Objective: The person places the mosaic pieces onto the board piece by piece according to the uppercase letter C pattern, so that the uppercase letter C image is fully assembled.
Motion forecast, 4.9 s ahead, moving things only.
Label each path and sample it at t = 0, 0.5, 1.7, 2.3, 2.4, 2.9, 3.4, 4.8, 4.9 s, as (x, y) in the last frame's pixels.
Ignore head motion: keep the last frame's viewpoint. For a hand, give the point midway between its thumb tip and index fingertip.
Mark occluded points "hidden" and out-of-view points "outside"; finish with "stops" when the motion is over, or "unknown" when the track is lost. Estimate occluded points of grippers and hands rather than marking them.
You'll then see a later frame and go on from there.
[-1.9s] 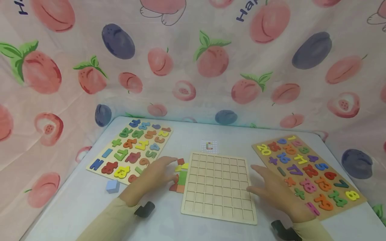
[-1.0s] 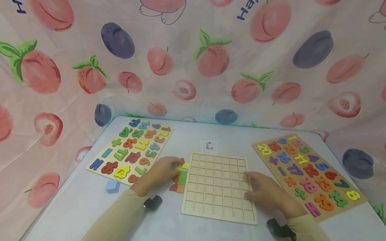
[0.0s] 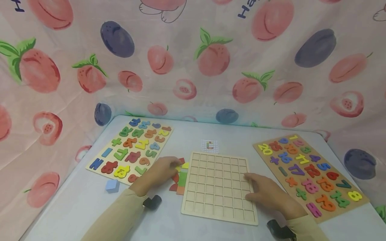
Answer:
yellow triangle mosaic piece: (179, 168) (179, 167) (182, 165) (196, 166) (198, 167) (203, 164) (208, 163) (212, 165) (212, 165)
left hand: (180, 167) (181, 167) (186, 165) (199, 166) (201, 166) (205, 163) (212, 163) stops

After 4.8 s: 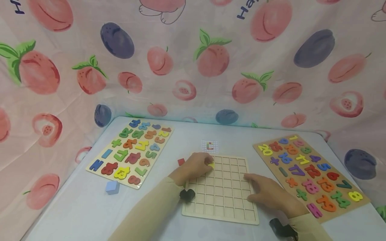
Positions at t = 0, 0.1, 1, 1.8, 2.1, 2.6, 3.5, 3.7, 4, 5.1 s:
red square mosaic piece: (181, 162) (181, 162) (181, 162) (181, 162) (181, 161) (182, 161) (182, 162) (182, 161) (182, 159) (211, 164)
left hand: (213, 165) (213, 165) (192, 158) (182, 160) (182, 161) (182, 162) (182, 162) (182, 161) (183, 160) (211, 163)

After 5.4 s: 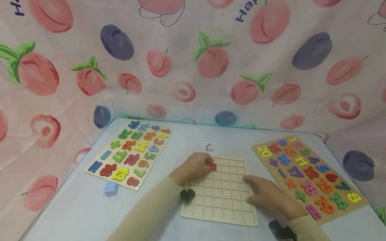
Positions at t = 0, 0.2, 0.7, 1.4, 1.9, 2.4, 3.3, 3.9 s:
left hand: (213, 165) (214, 165) (217, 166) (217, 166) (217, 166) (217, 166) (203, 161) (186, 160)

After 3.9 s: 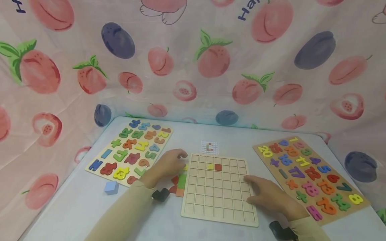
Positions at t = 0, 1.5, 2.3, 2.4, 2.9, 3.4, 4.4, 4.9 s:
yellow triangle mosaic piece: hidden (185, 166) (184, 165) (184, 164) (183, 165) (183, 165) (198, 161) (211, 163)
left hand: (187, 160) (188, 165) (186, 164) (185, 164) (184, 164) (183, 164) (197, 159) (211, 161)

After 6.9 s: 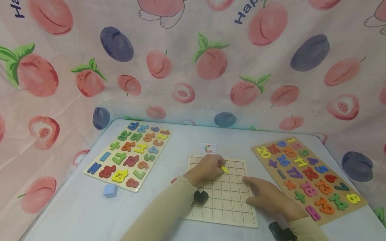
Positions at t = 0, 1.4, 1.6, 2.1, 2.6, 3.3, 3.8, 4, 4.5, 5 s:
left hand: (225, 168) (221, 164) (214, 161) (202, 162) (187, 166) (180, 172) stops

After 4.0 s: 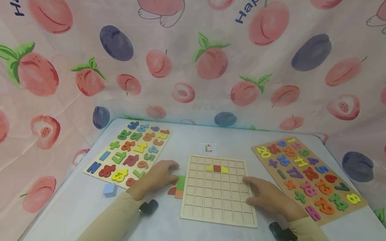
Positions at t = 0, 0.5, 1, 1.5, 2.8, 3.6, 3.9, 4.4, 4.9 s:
green square mosaic piece: (182, 179) (182, 178) (182, 176) (182, 175) (187, 170) (201, 172) (204, 173) (208, 175) (208, 174)
left hand: (181, 172) (181, 172) (182, 173) (181, 173) (187, 169) (200, 171) (204, 171) (208, 172) (208, 172)

